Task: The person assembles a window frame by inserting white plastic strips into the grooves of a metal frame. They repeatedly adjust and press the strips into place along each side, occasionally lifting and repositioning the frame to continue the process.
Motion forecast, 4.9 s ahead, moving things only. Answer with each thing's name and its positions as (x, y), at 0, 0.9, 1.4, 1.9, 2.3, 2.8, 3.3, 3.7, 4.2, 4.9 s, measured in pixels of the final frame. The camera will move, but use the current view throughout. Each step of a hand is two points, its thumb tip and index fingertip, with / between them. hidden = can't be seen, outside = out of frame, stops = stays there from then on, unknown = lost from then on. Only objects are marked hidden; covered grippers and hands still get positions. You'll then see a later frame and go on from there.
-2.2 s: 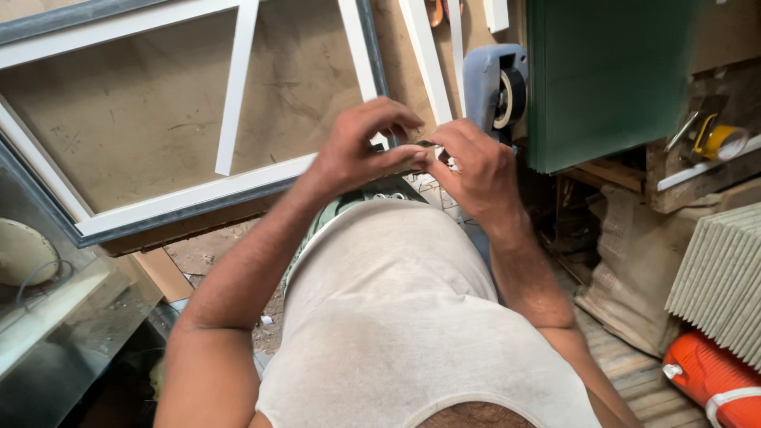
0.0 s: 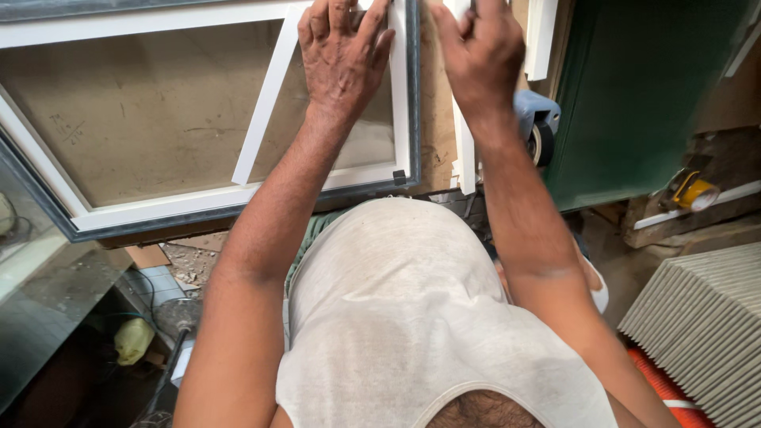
short white plastic strip: (266, 95) (266, 95) (266, 95) (274, 90) (280, 85) (277, 126) (153, 193) (119, 168) (97, 177) (88, 161)
piece of black tape: hidden hidden hidden hidden (510, 233) (436, 258) (119, 190) (78, 152) (123, 192) (175, 238)
right hand: outside (556, 220)/(553, 219) (560, 251)/(550, 249) (539, 250)/(535, 250) (525, 260)/(529, 261) (420, 311)/(430, 297) outside/(23, 246) outside outside (79, 288)/(92, 281)

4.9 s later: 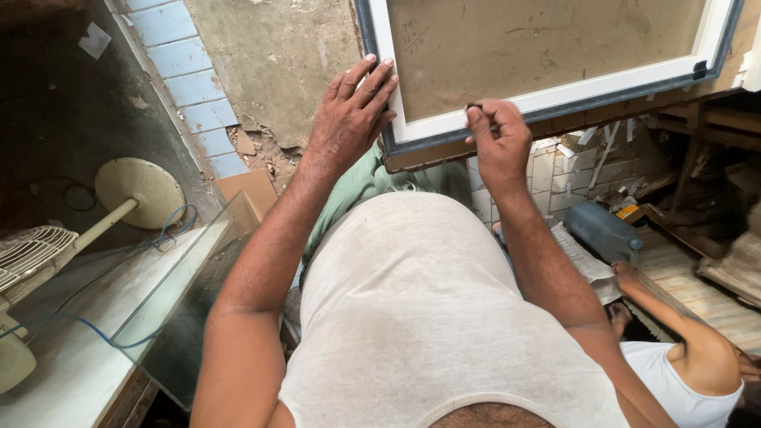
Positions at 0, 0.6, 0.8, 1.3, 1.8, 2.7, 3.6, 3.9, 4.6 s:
short white plastic strip: (383, 42) (382, 35) (381, 30) (380, 28) (373, 30) (419, 34) stops
piece of black tape: (473, 107) (408, 136) stops
left hand: (400, 112)/(397, 72) (398, 115)/(393, 75) (398, 115)/(393, 74) (397, 116)/(393, 72) (390, 117)/(387, 78) (440, 149)/(412, 90) (446, 149)/(421, 94) (447, 148)/(424, 95) (728, 82)/(717, 34)
right hand: (468, 111)/(468, 111) (413, 137)/(422, 119) (412, 133)/(424, 123) (403, 133)/(421, 123) (398, 154)/(430, 144) outside outside outside outside

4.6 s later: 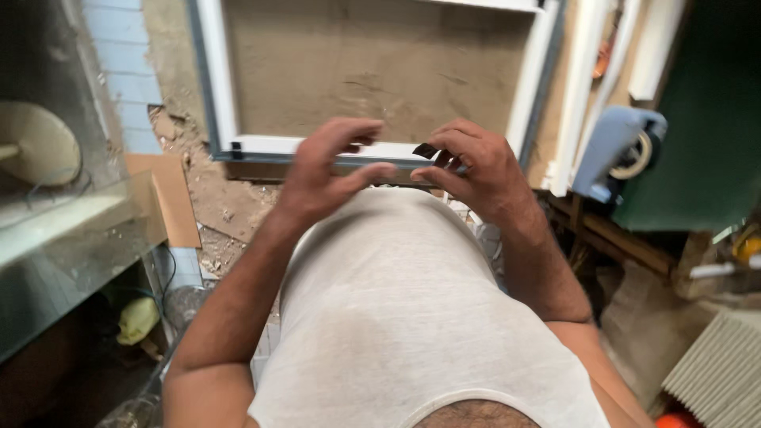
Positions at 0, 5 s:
left hand: (385, 172)/(375, 129) (294, 144)/(254, 131)

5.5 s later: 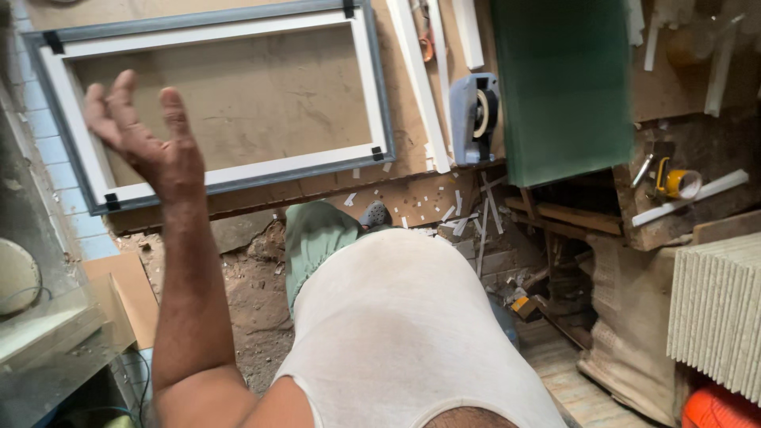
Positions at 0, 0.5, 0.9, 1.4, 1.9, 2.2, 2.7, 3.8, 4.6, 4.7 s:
gray rectangular frame: hidden (437, 100) (218, 93) (215, 98) (212, 103) (219, 101) stops
clear glass pane: hidden hidden hidden hidden hidden hidden hidden (579, 91) (355, 104) (313, 93)
left hand: (164, 88)/(129, 76) (33, 87)/outside (39, 135)/(29, 134) (93, 210)/(42, 171) (81, 211)/(59, 194) (83, 210)/(65, 192) (93, 215)/(76, 216) (282, 230)/(289, 239) (76, 91)/(110, 80) (63, 103)/(82, 86)

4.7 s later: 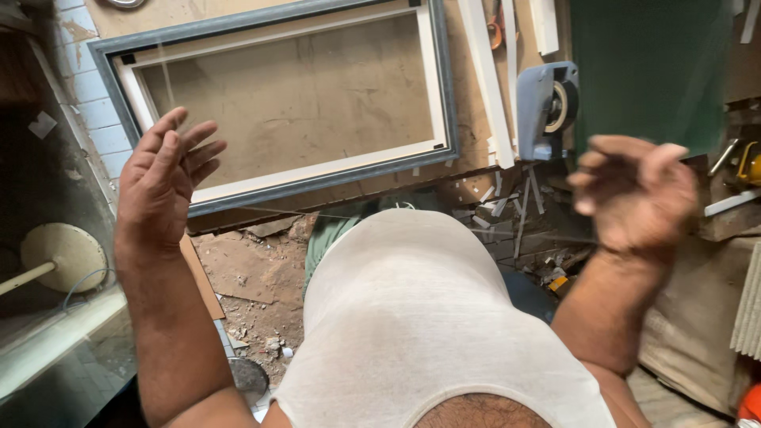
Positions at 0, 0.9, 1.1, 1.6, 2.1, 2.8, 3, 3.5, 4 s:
gray rectangular frame: (285, 102) (285, 102) (285, 102) (285, 102) (276, 109) (274, 108) stops
clear glass pane: (398, 107) (286, 99) (284, 98) (280, 101) (271, 106) stops
long white plastic strip: hidden hidden hidden hidden hidden (482, 67) (480, 67) (224, 129) (310, 171)
left hand: (172, 140)/(181, 117) (170, 169)/(141, 146) (169, 169)/(137, 144) (167, 165)/(124, 142) (166, 203)/(151, 188) (169, 204)/(156, 188) (167, 201)/(142, 189) (304, 187)/(297, 168) (216, 207)/(193, 196)
right hand: (673, 156)/(611, 163) (437, 116)/(441, 88) (436, 114)/(438, 87) (433, 115)/(438, 81) (441, 144)/(451, 130) (496, 159)/(507, 162) (499, 158)/(513, 157) (397, 174)/(387, 165) (437, 143)/(450, 133)

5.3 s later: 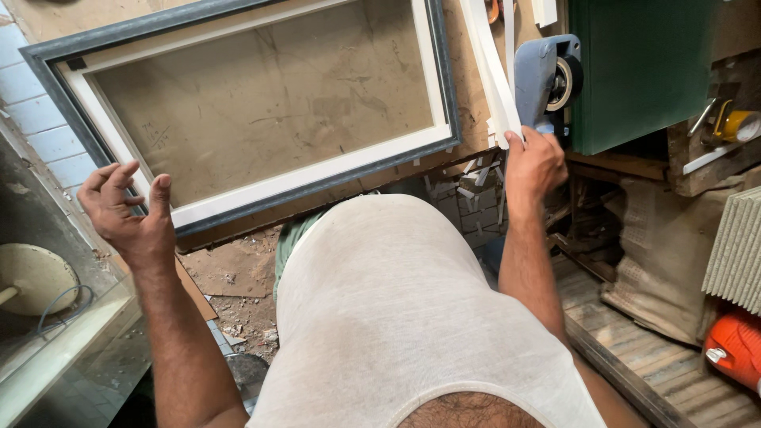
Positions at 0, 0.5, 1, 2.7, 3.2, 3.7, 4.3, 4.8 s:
long white plastic strip: (484, 42) outside outside outside stops
short white plastic strip: hidden hidden hidden outside (457, 55) (425, 63) (439, 64) (444, 66)
left hand: (170, 179)/(141, 169) (334, 143)/(326, 121) (110, 57)/(38, 10) (124, 194)/(123, 194) (413, 89)/(402, 74) (436, 76)/(428, 66) (432, 92)/(432, 53) (430, 99)/(431, 63)
right hand: (509, 134)/(519, 132) (433, 151)/(434, 132) outside outside (459, 86)/(461, 86) (450, 119)/(451, 115) (451, 110)/(467, 112) (569, 122)/(583, 117)

